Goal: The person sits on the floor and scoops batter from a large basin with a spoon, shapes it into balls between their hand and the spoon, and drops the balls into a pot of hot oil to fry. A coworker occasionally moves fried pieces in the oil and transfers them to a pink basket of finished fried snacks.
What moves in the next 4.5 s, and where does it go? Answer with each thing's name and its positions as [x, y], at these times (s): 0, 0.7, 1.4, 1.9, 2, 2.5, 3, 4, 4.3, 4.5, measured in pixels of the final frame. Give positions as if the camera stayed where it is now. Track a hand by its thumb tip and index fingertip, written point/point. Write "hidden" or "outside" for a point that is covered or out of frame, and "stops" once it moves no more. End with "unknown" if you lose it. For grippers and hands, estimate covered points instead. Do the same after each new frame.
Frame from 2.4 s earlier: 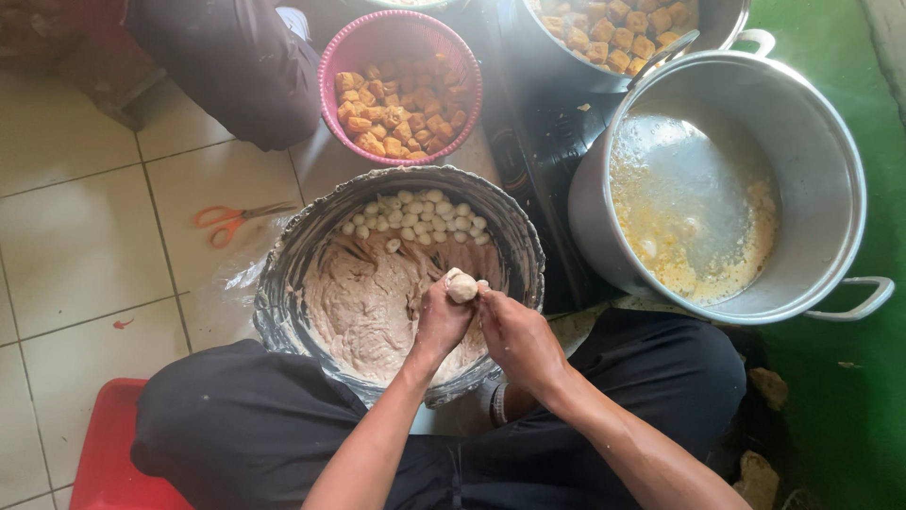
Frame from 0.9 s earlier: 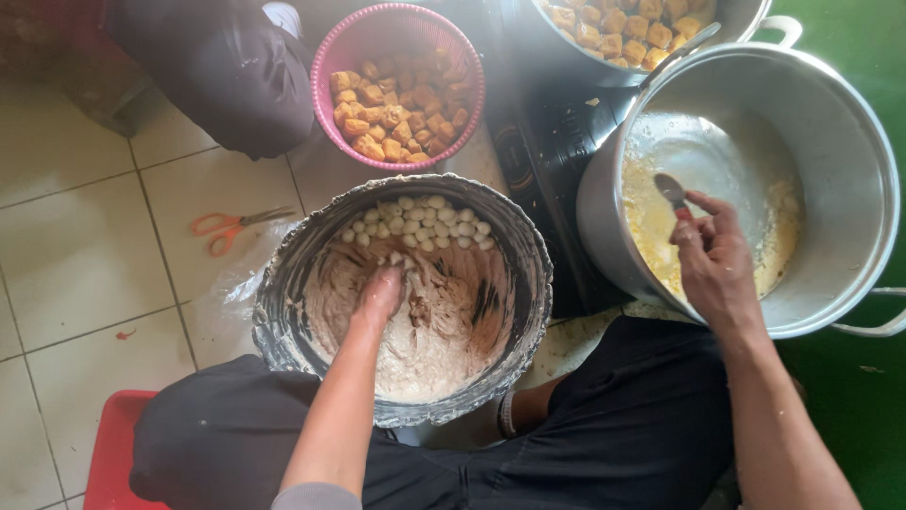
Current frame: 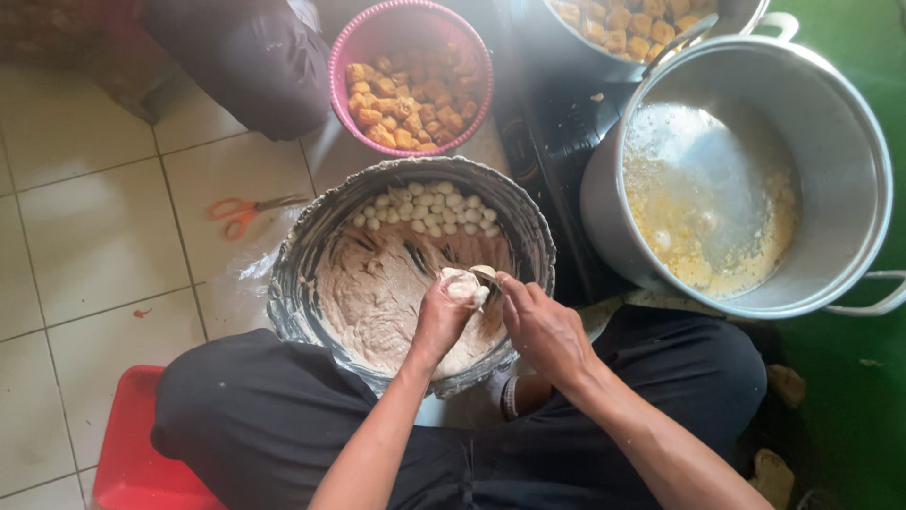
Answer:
metal spoon with red handle: [490, 280] [496, 268] [486, 279] [487, 271] [486, 273] [487, 275] [642, 216] [736, 183] [661, 206] [555, 230]
batter ball: [462, 286] [444, 291] [456, 285] [461, 284] [462, 282] [471, 281] [627, 201] hidden hidden hidden
left hand: [479, 295]/[473, 281] [446, 304]/[457, 294] [474, 296]/[461, 274] [483, 291]/[471, 278] [483, 291]/[473, 278] [488, 288]/[482, 280] [451, 287]/[439, 291] [379, 233]/[375, 214] [412, 267]/[424, 260] [447, 324]/[444, 315]
right hand: [505, 301]/[503, 276] [507, 292]/[507, 263] [500, 302]/[496, 272] [499, 300]/[497, 268] [498, 301]/[496, 269] [496, 302]/[494, 274] [655, 229]/[637, 227] [735, 206]/[746, 185] [664, 235]/[665, 209] [572, 261]/[566, 234]

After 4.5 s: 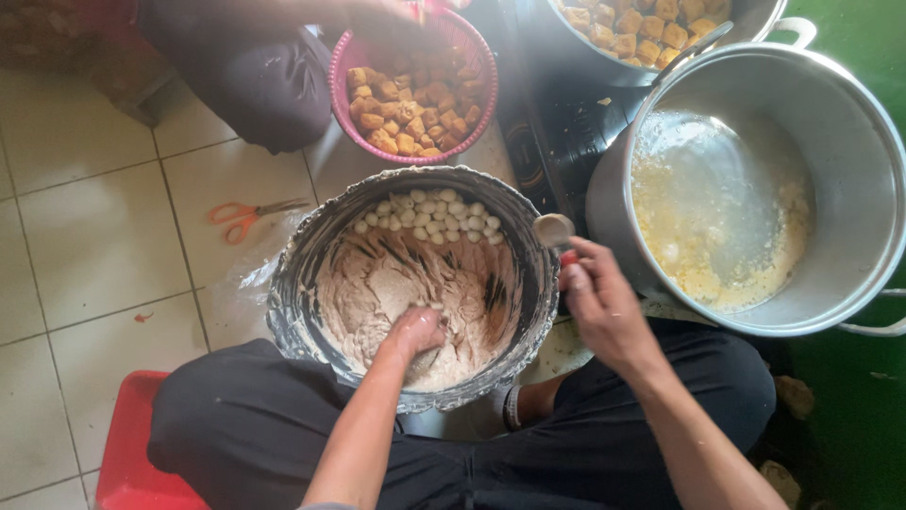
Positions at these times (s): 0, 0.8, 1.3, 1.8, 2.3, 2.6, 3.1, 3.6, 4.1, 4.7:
metal spoon with red handle: [559, 241] [501, 285] [492, 277] [486, 284] [489, 288] [511, 304] [750, 202] [784, 174] [698, 213] [480, 287]
batter ball: hidden [466, 324] [459, 288] [469, 288] [476, 289] [494, 289] [739, 194] hidden hidden hidden
left hand: [449, 330]/[446, 321] [482, 332]/[479, 312] [478, 285]/[472, 272] [487, 295]/[476, 283] [492, 296]/[484, 287] [481, 301]/[474, 297] [441, 290]/[426, 299] [394, 251]/[381, 241] [381, 260]/[393, 238] [451, 320]/[448, 298]
right hand: [576, 273]/[571, 245] [514, 305]/[514, 278] [504, 305]/[502, 272] [499, 313]/[497, 279] [495, 310]/[493, 286] [530, 303]/[514, 298] [744, 204]/[754, 189] [774, 198]/[798, 170] [696, 246]/[708, 209] [493, 310]/[487, 272]

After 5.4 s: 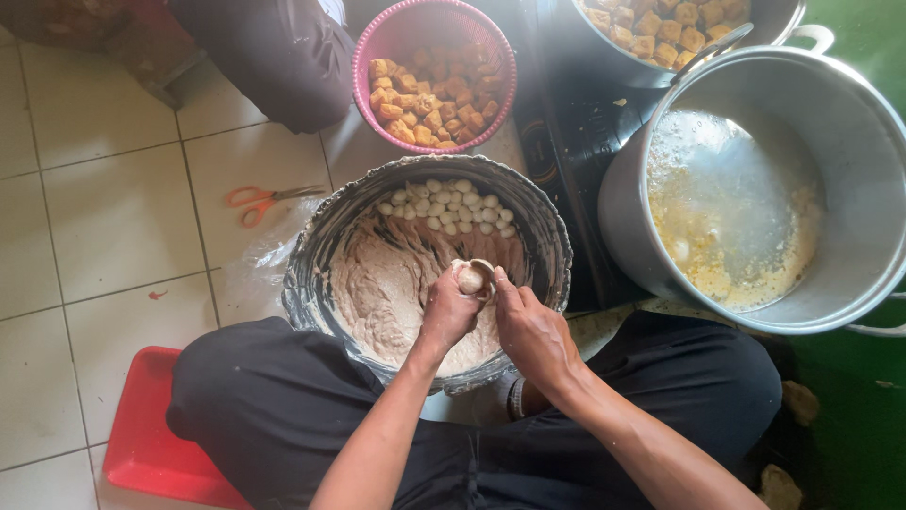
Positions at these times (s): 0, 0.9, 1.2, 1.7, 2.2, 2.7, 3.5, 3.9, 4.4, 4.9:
metal spoon with red handle: [487, 273] [520, 251] [503, 265] [489, 277] [491, 270] [493, 284] [743, 198] [786, 173] [725, 198] [575, 235]
batter ball: [470, 280] [426, 278] [438, 280] [461, 285] [468, 281] [476, 278] hidden hidden hidden hidden
left hand: [488, 288]/[482, 276] [446, 295]/[442, 279] [455, 326]/[464, 320] [480, 294]/[466, 273] [490, 288]/[480, 274] [492, 289]/[486, 279] [445, 283]/[435, 287] [457, 253]/[465, 238] [505, 276]/[514, 273] [475, 336]/[485, 329]
right hand: [501, 304]/[500, 268] [531, 272]/[534, 245] [514, 284]/[515, 256] [502, 302]/[501, 272] [502, 298]/[502, 267] [497, 299]/[492, 278] [740, 209]/[749, 188] [778, 193]/[793, 179] [724, 224]/[724, 206] [589, 268]/[587, 243]

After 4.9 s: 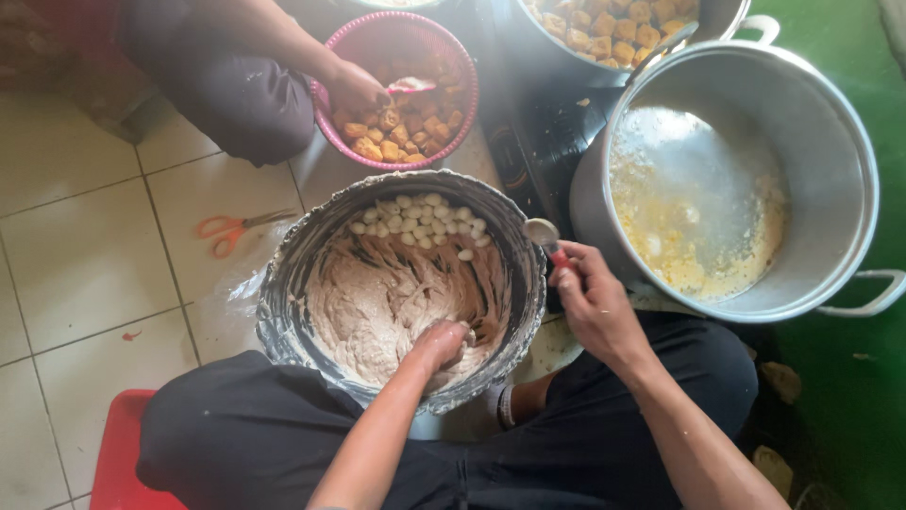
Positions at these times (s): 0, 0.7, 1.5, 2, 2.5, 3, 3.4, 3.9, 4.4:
metal spoon with red handle: [548, 241] [485, 278] [490, 275] [488, 280] [478, 286] [476, 293] [481, 309] [738, 186] [717, 199]
batter ball: hidden [446, 295] [441, 290] [452, 345] [454, 300] [461, 296] [464, 300] [724, 176] hidden
left hand: [462, 347]/[472, 339] [467, 293]/[456, 278] [445, 298]/[447, 287] [462, 351]/[454, 328] [475, 309]/[461, 287] [479, 305]/[471, 291] [481, 310]/[477, 299] [435, 308]/[431, 309] [435, 304]/[433, 302]
right hand: [564, 272]/[560, 247] [497, 307]/[495, 276] [503, 299]/[501, 270] [499, 300]/[498, 271] [491, 311]/[491, 281] [488, 320]/[485, 285] [485, 317]/[479, 303] [722, 190]/[723, 182] [718, 204]/[728, 186]

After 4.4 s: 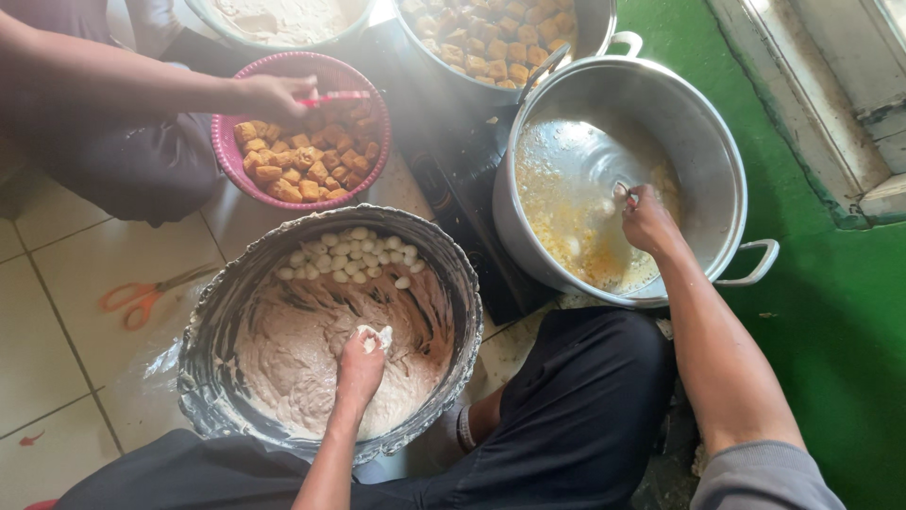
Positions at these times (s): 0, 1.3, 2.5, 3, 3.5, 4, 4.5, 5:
metal spoon with red handle: [624, 195] [563, 223] [409, 317] [412, 312] [423, 306] [424, 309] [410, 304] [406, 308]
batter ball: hidden hidden [395, 325] [397, 321] [399, 343] [401, 362] [378, 312] [393, 314]
left hand: [381, 337]/[379, 335] [421, 342]/[427, 331] [416, 330]/[405, 318] [419, 323]/[406, 311] [386, 359]/[392, 349] [421, 358]/[413, 341] [400, 312]/[388, 298] [407, 320]/[399, 310]
right hand: [625, 200]/[631, 182] [571, 252]/[571, 218] [424, 343]/[418, 311] [427, 334]/[423, 303] [435, 324]/[431, 296] [436, 323]/[432, 295] [426, 326]/[420, 293] [420, 334]/[414, 300]

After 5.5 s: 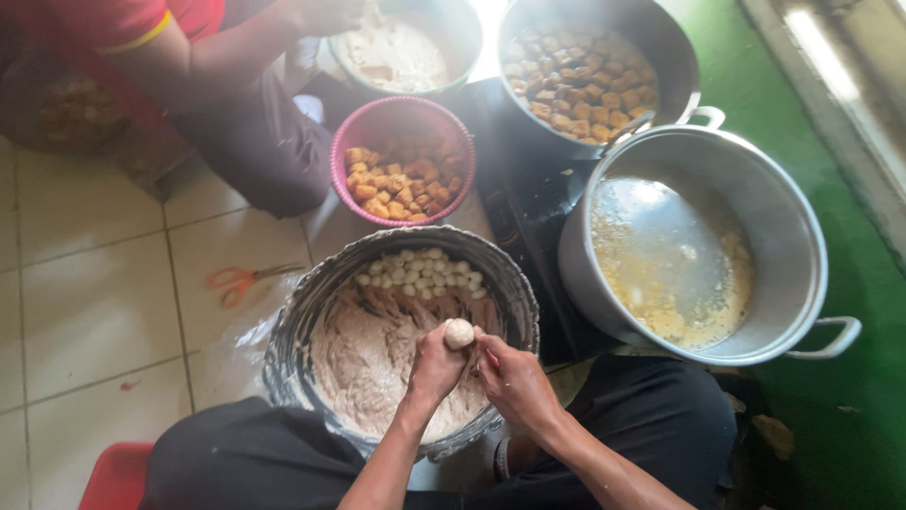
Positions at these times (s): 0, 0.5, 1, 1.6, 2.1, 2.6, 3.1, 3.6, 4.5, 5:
metal spoon with red handle: [473, 339] [662, 230] [675, 233] [647, 244] [558, 272] [480, 335] [467, 320] [477, 314] [480, 318] [469, 324]
batter ball: [457, 333] [649, 221] hidden hidden hidden hidden hidden hidden hidden hidden
batter ball: hidden hidden hidden hidden hidden [439, 340] [444, 330] [449, 329] [446, 368] [440, 341]
left hand: [471, 339]/[465, 332] [429, 354]/[424, 357] [428, 349]/[421, 350] [372, 278]/[367, 266] [447, 358]/[454, 352] [458, 335]/[454, 323] [463, 337]/[454, 323] [468, 337]/[454, 323] [465, 375]/[457, 359] [468, 347]/[452, 333]
right hand: [476, 352]/[471, 334] [662, 240]/[651, 233] [679, 239]/[681, 217] [651, 265]/[660, 238] [567, 296]/[567, 262] [491, 349]/[487, 320] [478, 344]/[477, 314] [489, 337]/[489, 307] [491, 335]/[487, 305] [480, 348]/[477, 320]

